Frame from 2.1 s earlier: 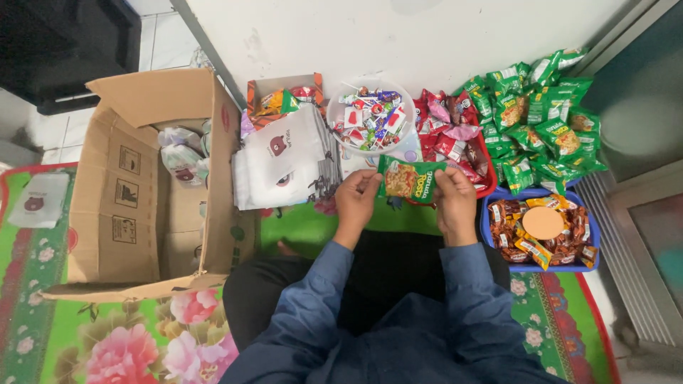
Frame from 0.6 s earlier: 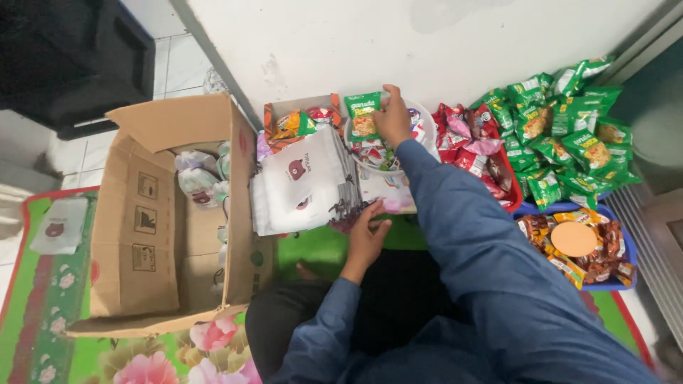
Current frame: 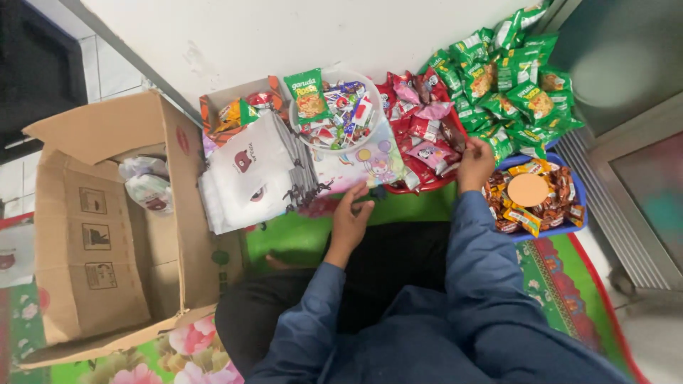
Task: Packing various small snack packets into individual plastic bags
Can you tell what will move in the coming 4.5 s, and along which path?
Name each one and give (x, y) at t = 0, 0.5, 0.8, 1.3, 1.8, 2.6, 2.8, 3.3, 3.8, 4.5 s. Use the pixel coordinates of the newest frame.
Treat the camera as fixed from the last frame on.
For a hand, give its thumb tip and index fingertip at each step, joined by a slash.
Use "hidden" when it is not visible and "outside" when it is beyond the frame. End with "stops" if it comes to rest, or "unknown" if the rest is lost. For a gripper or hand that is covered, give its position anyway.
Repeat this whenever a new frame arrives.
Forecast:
pink Hello Panda packet: (432, 156) (432, 150) (439, 147) (379, 194) (377, 190) (318, 111) (312, 112) stops
left hand: (372, 204)/(364, 183) (377, 200)/(370, 179) (380, 198)/(374, 179) (384, 186)/(371, 172) (353, 176)/(355, 173) (331, 191)/(323, 178) (331, 191)/(323, 178) (358, 192)/(350, 176) (366, 193)/(361, 178) (364, 189)/(359, 175)
right hand: (469, 150)/(470, 137) (435, 152)/(450, 148) (443, 152)/(457, 139) (403, 173)/(402, 153) (395, 169)/(393, 167) (334, 112)/(332, 99) (328, 114)/(328, 76) (453, 146)/(463, 130) (487, 165)/(503, 165) (483, 151)/(486, 151)

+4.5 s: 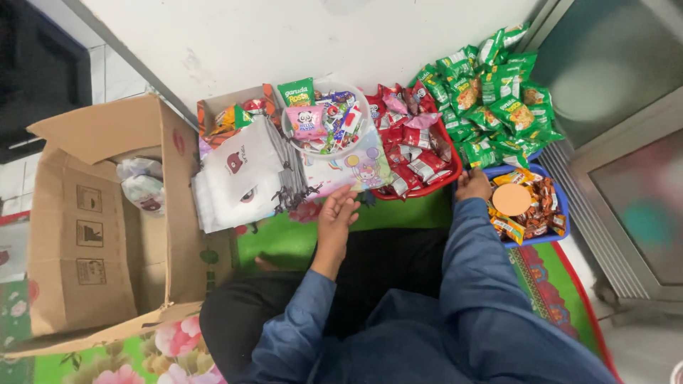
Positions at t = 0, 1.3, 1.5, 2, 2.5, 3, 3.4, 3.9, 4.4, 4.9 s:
red Hello Panda packet: hidden (370, 196) (353, 196) (337, 181) (348, 123) (317, 131) stops
left hand: (351, 201)/(347, 187) (359, 203)/(349, 189) (344, 197)/(341, 190) (338, 206)/(309, 186) (320, 199)/(311, 188) (308, 207)/(301, 194) (318, 206)/(312, 193) (347, 211)/(344, 196) (362, 212)/(359, 197) (357, 209)/(354, 197)
right hand: (474, 167)/(477, 167) (380, 192)/(383, 178) (370, 191)/(374, 178) (358, 188)/(361, 167) (359, 136)/(361, 119) (329, 128)/(325, 118) (347, 142)/(344, 106) (483, 205)/(486, 200) (461, 218)/(477, 202) (471, 205)/(485, 198)

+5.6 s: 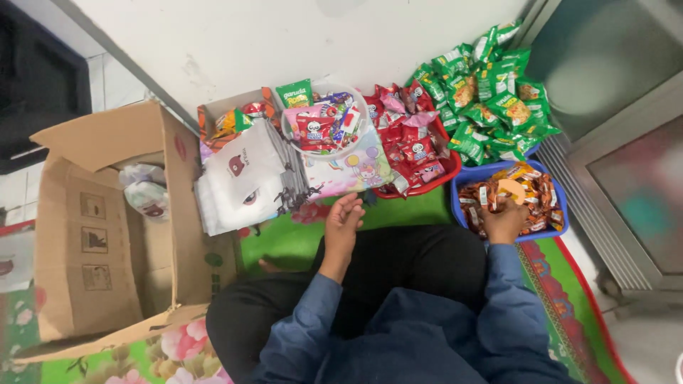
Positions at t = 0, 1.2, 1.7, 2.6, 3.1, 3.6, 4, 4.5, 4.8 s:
bunch of small brown snack packets: (490, 195) (367, 180) (351, 172) (338, 101) (329, 105) stops
small orange snack packet: hidden (351, 175) (334, 175) (349, 99) (341, 102) stops
frosted drawstring bag with bear print: (242, 164) (242, 164) (242, 164) (242, 164) (239, 167) (277, 169) (273, 170) (267, 162) (259, 151)
left hand: (360, 208)/(356, 195) (352, 180)/(340, 173) (350, 173)/(340, 165) (288, 178)/(268, 165) (273, 167)/(243, 139) (276, 187)/(249, 157) (315, 192)/(280, 156) (284, 190)/(247, 130) (275, 177)/(224, 127)
right hand: (478, 208)/(496, 199) (363, 193)/(372, 180) (356, 186)/(358, 165) (339, 109)/(352, 93) (326, 175)/(326, 157) (309, 182)/(308, 170) (300, 157)/(303, 165) (281, 146)/(283, 154) (310, 88)/(303, 80)

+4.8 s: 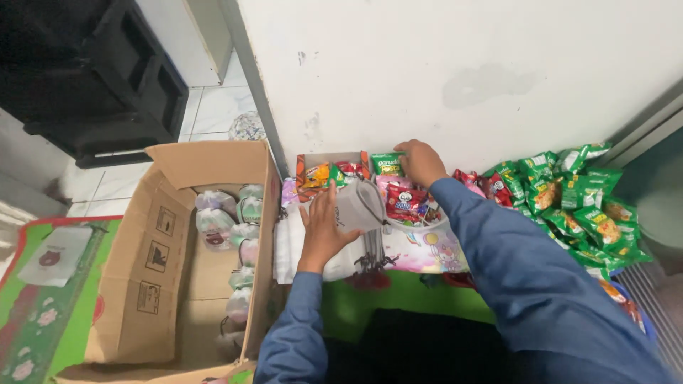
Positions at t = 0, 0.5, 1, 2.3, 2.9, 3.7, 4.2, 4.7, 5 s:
green Garuda Rosta snack packet: (387, 164) (401, 154) (394, 202) (354, 212) (345, 212) (322, 204) (316, 199) (326, 203) (327, 200)
red Hello Panda packet: (404, 202) (404, 202) (404, 202) (404, 202) (404, 202) (404, 202) (409, 201) (403, 187) (407, 182)
frosted drawstring bag with bear print: (354, 208) (346, 205) (351, 210) (350, 218) (361, 225) (346, 208) (337, 201) (347, 208) (350, 208)
left hand: (360, 235)/(330, 178) (352, 230)/(318, 180) (354, 236)/(336, 184) (333, 211)/(330, 203) (343, 221)/(340, 212) (324, 208)/(321, 202) (315, 203)/(311, 198) (324, 208)/(320, 200) (327, 209)/(321, 199)
right hand: (400, 157)/(394, 149) (407, 159)/(411, 148) (400, 202)/(409, 190) (382, 217)/(374, 214) (385, 213)/(379, 217) (434, 188)/(432, 179) (412, 208)/(416, 197) (410, 199)/(426, 186) (413, 195)/(423, 192)

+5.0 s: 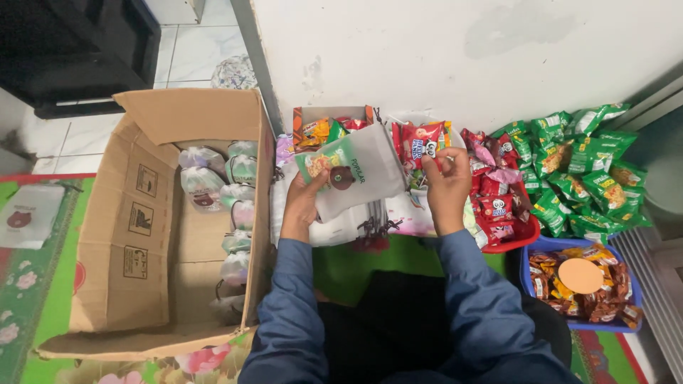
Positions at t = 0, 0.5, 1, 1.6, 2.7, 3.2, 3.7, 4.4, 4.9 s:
green Garuda Rosta snack packet: (328, 162) (332, 166) (335, 166) (342, 169) (342, 165) (350, 169) (351, 169) (340, 162) (366, 169)
red Hello Panda packet: (420, 144) (388, 163) (383, 181) (389, 179) (378, 187) (357, 199) (353, 201) (358, 193) (391, 197)
frosted drawstring bag with bear print: (352, 171) (354, 177) (356, 178) (364, 180) (362, 180) (365, 185) (363, 185) (369, 168) (392, 162)
left hand: (328, 171)/(321, 161) (332, 174)/(325, 161) (334, 174)/(327, 162) (346, 177)/(336, 164) (353, 174)/(339, 165) (350, 176)/(345, 165) (350, 174)/(344, 163) (334, 165)/(334, 160) (366, 186)/(363, 173)
right hand: (425, 158)/(436, 155) (394, 182)/(400, 175) (385, 178)/(385, 181) (386, 189)/(391, 174) (390, 185)/(387, 178) (382, 190)/(378, 180) (376, 197)/(381, 186) (423, 176)/(417, 163) (425, 208)/(430, 181)

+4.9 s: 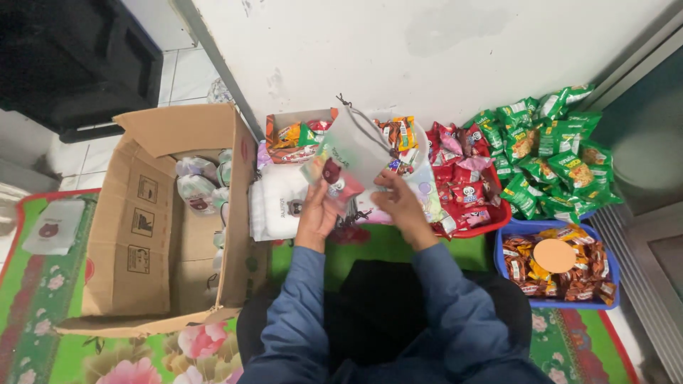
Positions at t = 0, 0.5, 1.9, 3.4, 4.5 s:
green Garuda Rosta snack packet: (326, 163) (344, 169) (309, 197) (338, 195) (356, 204)
red Hello Panda packet: (341, 186) (353, 188) (316, 167) (336, 163) hidden
small orange snack packet: (407, 132) (407, 132) (407, 132) (373, 185) (374, 179)
frosted drawstring bag with bear print: (349, 155) (358, 163) (329, 191) (356, 188) (373, 199)
left hand: (326, 178)/(324, 167) (334, 191)/(333, 191) (298, 188)/(315, 182) (334, 191)/(342, 183) (359, 199)/(363, 198)
right hand: (379, 194)/(384, 170) (369, 173)/(370, 185) (417, 140)/(416, 136) (386, 194)/(392, 181) (391, 184)/(390, 173)

